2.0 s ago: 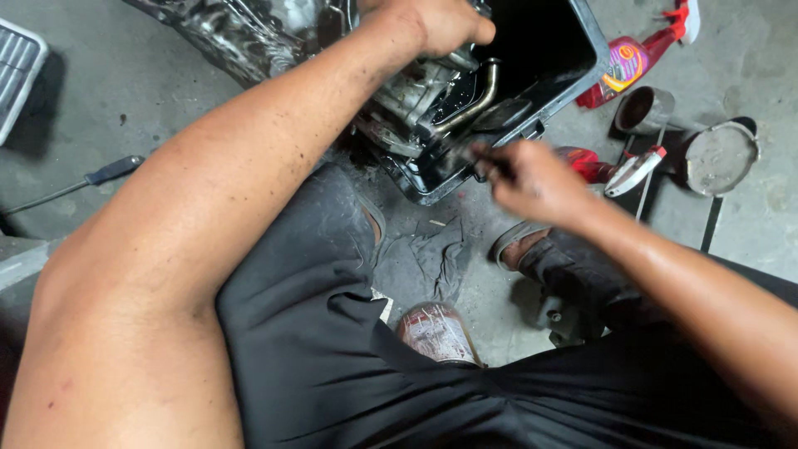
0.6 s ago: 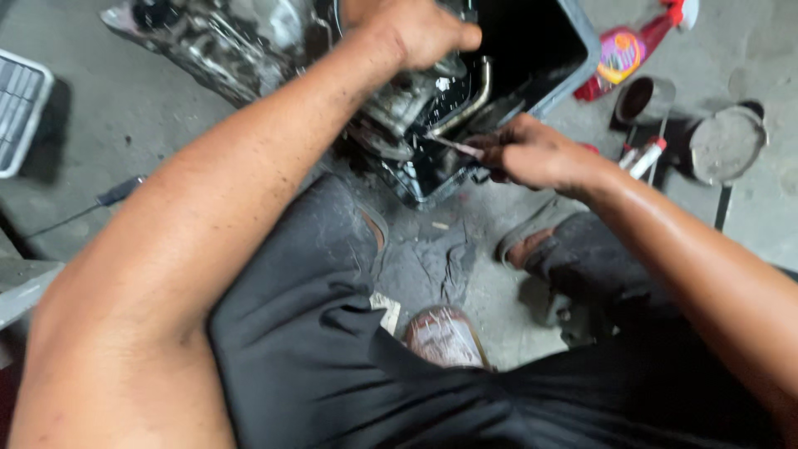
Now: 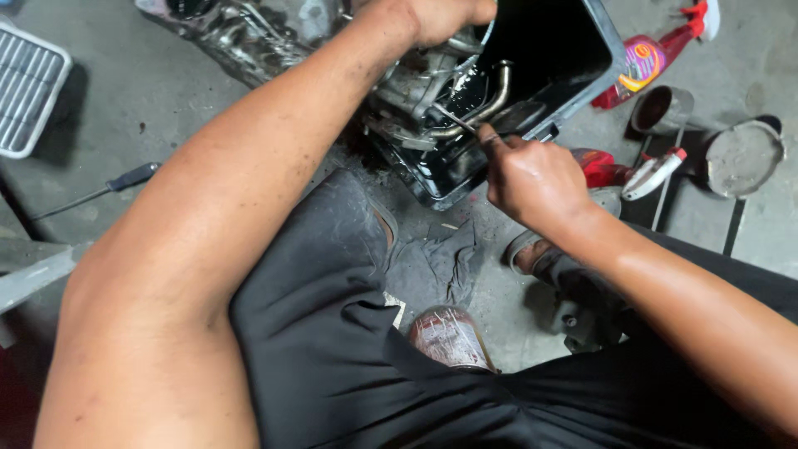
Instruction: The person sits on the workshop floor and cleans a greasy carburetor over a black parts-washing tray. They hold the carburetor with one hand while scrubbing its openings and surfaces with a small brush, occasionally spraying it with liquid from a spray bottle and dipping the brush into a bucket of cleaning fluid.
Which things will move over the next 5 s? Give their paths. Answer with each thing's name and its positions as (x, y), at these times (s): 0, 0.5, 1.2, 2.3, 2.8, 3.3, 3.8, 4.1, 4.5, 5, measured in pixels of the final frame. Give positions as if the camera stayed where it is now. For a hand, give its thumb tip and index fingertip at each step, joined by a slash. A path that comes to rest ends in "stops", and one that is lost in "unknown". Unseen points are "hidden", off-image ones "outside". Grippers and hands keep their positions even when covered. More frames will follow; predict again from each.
greasy metal carburetor: (418, 85) (446, 85) (409, 58) (409, 58) (412, 73) (408, 75) (390, 71) (396, 64) (401, 72) (408, 74)
small pink toothbrush: (464, 123) (482, 109) (457, 108) (449, 107) (444, 109) (460, 115) (475, 97) (483, 86) (498, 68) (450, 125)
left hand: (495, 14)/(470, 19) (517, 25)/(501, 23) outside (437, 107)/outside (403, 161)/(414, 4) (396, 155)/(436, 16) (373, 165)/(409, 28) (377, 159)/(418, 24) (385, 154)/(428, 10) (383, 153)/(436, 15)
right hand: (499, 160)/(484, 120) (515, 166)/(496, 117) (474, 130)/(466, 106) (457, 134)/(451, 121) (452, 132)/(442, 106) (496, 137)/(477, 121) (441, 47)/(441, 39) (435, 43)/(433, 40) (535, 90)/(530, 68) (491, 161)/(467, 125)

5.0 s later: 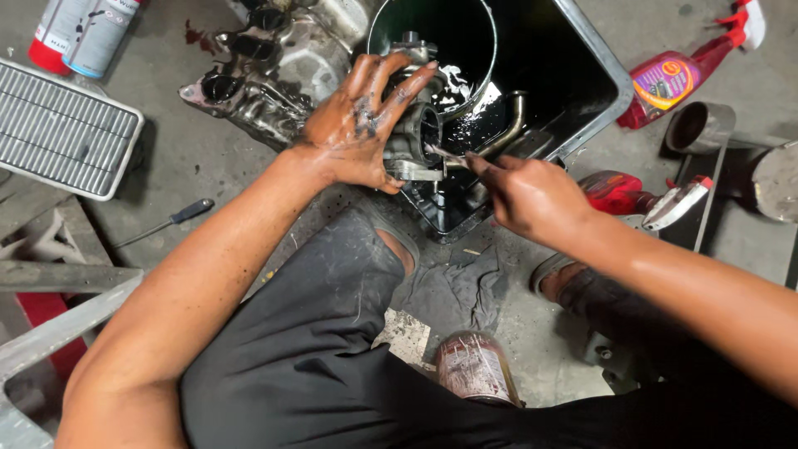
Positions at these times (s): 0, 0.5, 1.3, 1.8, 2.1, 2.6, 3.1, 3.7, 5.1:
small pink toothbrush: (459, 160) (468, 162) (474, 153) (451, 148) (470, 149) (443, 147) (439, 144) (458, 163) (431, 144)
left hand: (394, 189)/(432, 67) (397, 196)/(431, 65) (406, 202)/(421, 84) (407, 202)/(421, 82) (410, 206)/(421, 83) (399, 205)/(415, 84) (397, 200)/(410, 80) (399, 204)/(412, 84) (402, 199)/(403, 84)
right hand: (501, 193)/(476, 158) (517, 190)/(486, 161) (521, 176)/(483, 137) (499, 173)/(477, 140) (512, 177)/(484, 135) (491, 189)/(481, 154) (486, 176)/(470, 146) (500, 204)/(493, 173) (477, 183)/(476, 171)

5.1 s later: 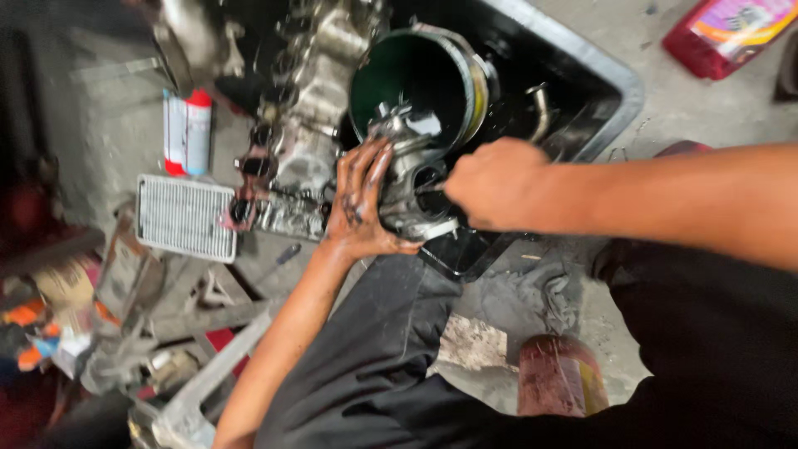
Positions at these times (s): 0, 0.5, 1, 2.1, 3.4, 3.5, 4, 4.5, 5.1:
small pink toothbrush: (436, 188) (437, 189) (441, 190) (444, 191) (466, 195) (442, 193) (445, 196) (447, 198) (474, 198)
left hand: (425, 241)/(389, 147) (424, 242)/(389, 144) (425, 240)/(390, 144) (427, 240)/(388, 147) (422, 243)/(391, 147) (423, 241)/(389, 147) (427, 242)/(394, 145) (422, 250)/(397, 148) (422, 250)/(405, 144)
right hand: (490, 217)/(491, 201) (491, 216)/(493, 203) (500, 217)/(501, 204) (498, 215)/(499, 201) (508, 221)/(510, 209) (485, 217)/(486, 205) (479, 214)/(487, 197) (492, 221)/(497, 206) (530, 221)/(517, 199)

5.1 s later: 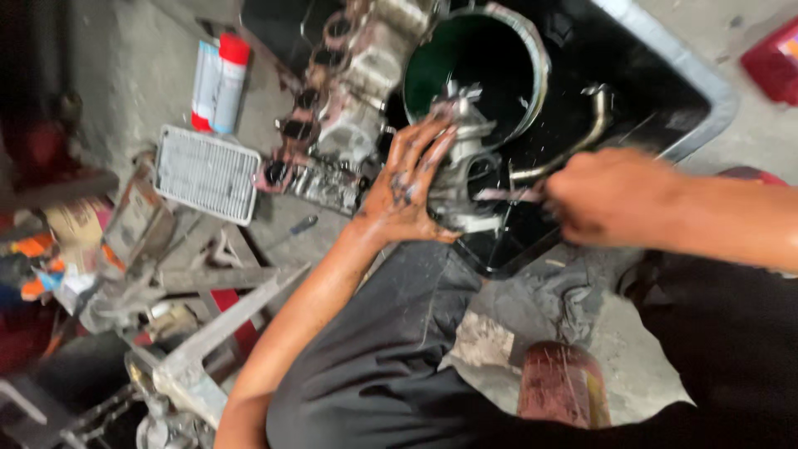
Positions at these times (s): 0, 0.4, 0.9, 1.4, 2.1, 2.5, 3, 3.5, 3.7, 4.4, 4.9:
greasy metal carburetor: (464, 168) (464, 163) (467, 166) (470, 167) (460, 174) (455, 181) (451, 182) (456, 183) (455, 178) (451, 172) (445, 179)
small pink toothbrush: (514, 195) (510, 190) (524, 183) (511, 175) (537, 95) (535, 103) (533, 112) (531, 120) (554, 180) (492, 200) (498, 195)
green metal bucket: (476, 77) (476, 77) (476, 77) (476, 77) (476, 77) (476, 77) (528, 105) (512, 106) stops
left hand: (451, 240)/(457, 128) (452, 241)/(457, 126) (452, 242)/(460, 130) (455, 244)/(460, 129) (456, 246)/(450, 136) (457, 249)/(443, 157) (453, 251)/(450, 170) (454, 252)/(435, 142) (457, 248)/(436, 136) (453, 243)/(431, 132) (448, 252)/(425, 137)
right hand: (570, 225)/(558, 201) (572, 216)/(559, 196) (574, 209)/(553, 186) (562, 207)/(550, 183) (600, 130)/(621, 117) (496, 89)/(503, 91) (536, 127)/(537, 126) (581, 149)/(583, 120) (613, 200)/(597, 170) (552, 220)/(492, 190) (546, 221)/(485, 190)

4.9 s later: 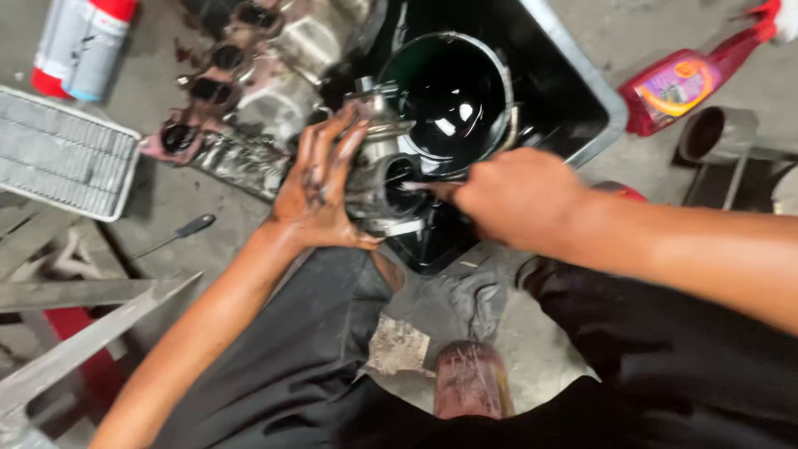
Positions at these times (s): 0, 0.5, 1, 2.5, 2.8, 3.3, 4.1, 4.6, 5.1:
greasy metal carburetor: (380, 168) (380, 171) (383, 170) (395, 164) (396, 163) (397, 169) (400, 178) (399, 184) (391, 168)
small pink toothbrush: (434, 187) (408, 181) (426, 194) (442, 190) (433, 188) (449, 183) (463, 195) (448, 179) (471, 127)
left hand: (378, 247)/(363, 120) (379, 241)/(356, 121) (381, 246)/(363, 123) (391, 239)/(382, 109) (393, 242)/(381, 111) (398, 244)/(382, 114) (398, 249)/(388, 116) (402, 217)/(401, 140) (393, 206)/(387, 129)
right hand: (478, 213)/(421, 182) (462, 207)/(451, 202) (483, 216)/(423, 186) (502, 220)/(466, 196) (492, 224)/(470, 204) (500, 219)/(489, 206) (491, 204)/(477, 201) (481, 188)/(452, 178) (483, 173)/(490, 143)

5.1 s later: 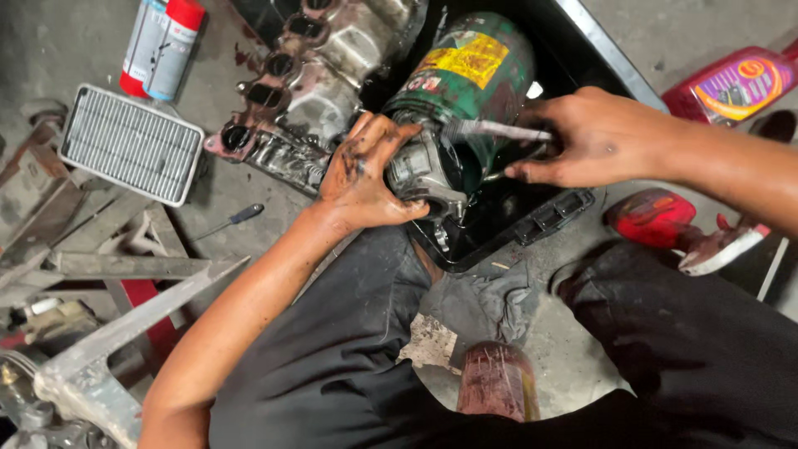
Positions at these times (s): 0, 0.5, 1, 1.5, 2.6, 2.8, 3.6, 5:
greasy metal carburetor: (424, 168) (433, 103) (422, 135) (416, 137) (425, 133) (425, 126) (388, 117) (405, 59)
small pink toothbrush: (505, 130) (493, 51) (527, 27) (517, 109) (489, 34) (505, 32) (509, 9) (452, 204)
green metal bucket: (464, 81) (460, 43) (467, 66) (489, 109) (496, 107) stops
left hand: (424, 204)/(421, 130) (430, 165)/(420, 80) (410, 203)/(410, 138) (399, 204)/(387, 152) (414, 209)/(379, 109) (416, 199)/(350, 107) (374, 187)/(388, 160) (364, 124)/(384, 130)
right hand: (515, 176)/(524, 145) (489, 121)/(513, 96) (506, 92)/(527, 84) (513, 152)/(523, 164) (432, 110)/(443, 70) (437, 96)/(446, 63) (480, 25)/(490, 54) (506, 261)/(471, 205)

